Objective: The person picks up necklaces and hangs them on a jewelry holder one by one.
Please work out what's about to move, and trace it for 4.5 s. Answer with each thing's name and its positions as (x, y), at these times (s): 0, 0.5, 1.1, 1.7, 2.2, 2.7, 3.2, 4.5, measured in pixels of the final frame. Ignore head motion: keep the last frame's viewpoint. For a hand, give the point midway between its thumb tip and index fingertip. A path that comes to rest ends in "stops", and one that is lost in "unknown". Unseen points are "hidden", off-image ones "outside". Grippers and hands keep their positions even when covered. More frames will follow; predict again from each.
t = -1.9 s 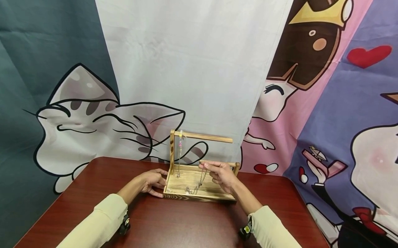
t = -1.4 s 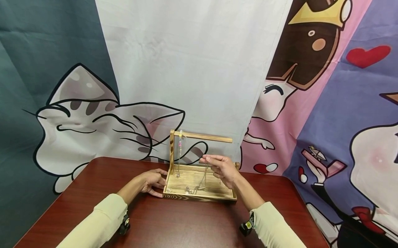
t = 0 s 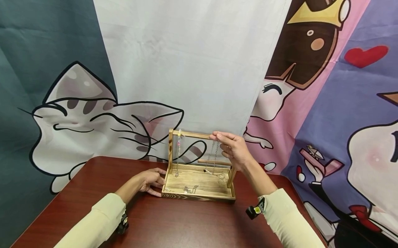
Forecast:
short silver chain necklace: (213, 154) (221, 147) (229, 142) (233, 144) (227, 147) (219, 149) (212, 150) (192, 152)
right hand: (215, 135) (225, 124) (234, 119) (236, 125) (229, 129) (221, 131) (212, 133) (190, 136)

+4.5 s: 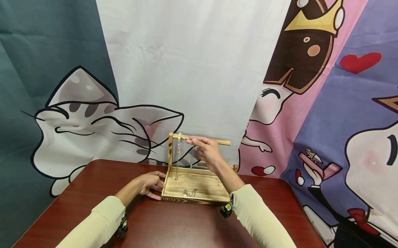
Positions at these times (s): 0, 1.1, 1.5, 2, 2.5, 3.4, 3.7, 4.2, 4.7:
right hand: (190, 139) (188, 146) (190, 150) (189, 158) (189, 166) (189, 188) (188, 195) (185, 199) (187, 193)

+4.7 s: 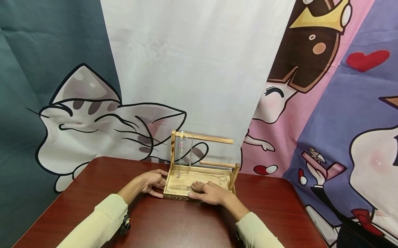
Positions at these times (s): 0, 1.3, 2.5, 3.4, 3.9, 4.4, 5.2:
long silver pendant necklace: (194, 186) (198, 181) stops
right hand: (189, 191) (198, 180) (205, 183) (204, 183) (206, 184) (204, 183) (201, 176)

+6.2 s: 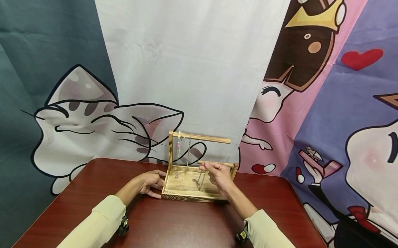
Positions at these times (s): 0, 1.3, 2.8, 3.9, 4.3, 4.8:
long silver pendant necklace: (200, 179) (210, 169) (224, 150) (234, 134) (231, 140) (227, 148)
right hand: (202, 164) (215, 147) (231, 120) (242, 104) (239, 110) (233, 120)

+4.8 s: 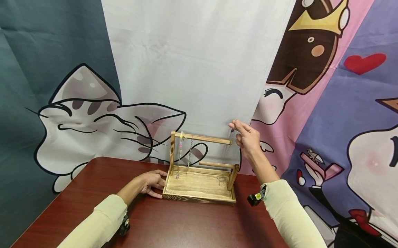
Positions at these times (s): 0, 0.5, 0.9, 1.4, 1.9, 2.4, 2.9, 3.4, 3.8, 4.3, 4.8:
long silver pendant necklace: (229, 149) (222, 153) (217, 155) (209, 156) (200, 156) stops
right hand: (235, 122) (227, 129) (220, 132) (211, 135) (201, 139) (197, 143) (199, 147) (201, 149) (198, 157) (193, 166) (192, 176)

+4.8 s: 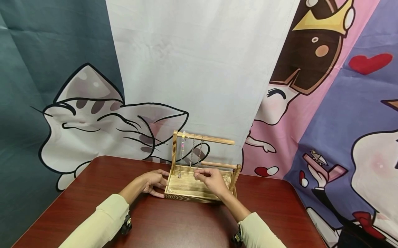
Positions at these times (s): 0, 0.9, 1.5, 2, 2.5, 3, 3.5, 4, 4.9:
right hand: (194, 175) (205, 177) (213, 178) (213, 179) (212, 179) (210, 180) (205, 181) (191, 185) (195, 186)

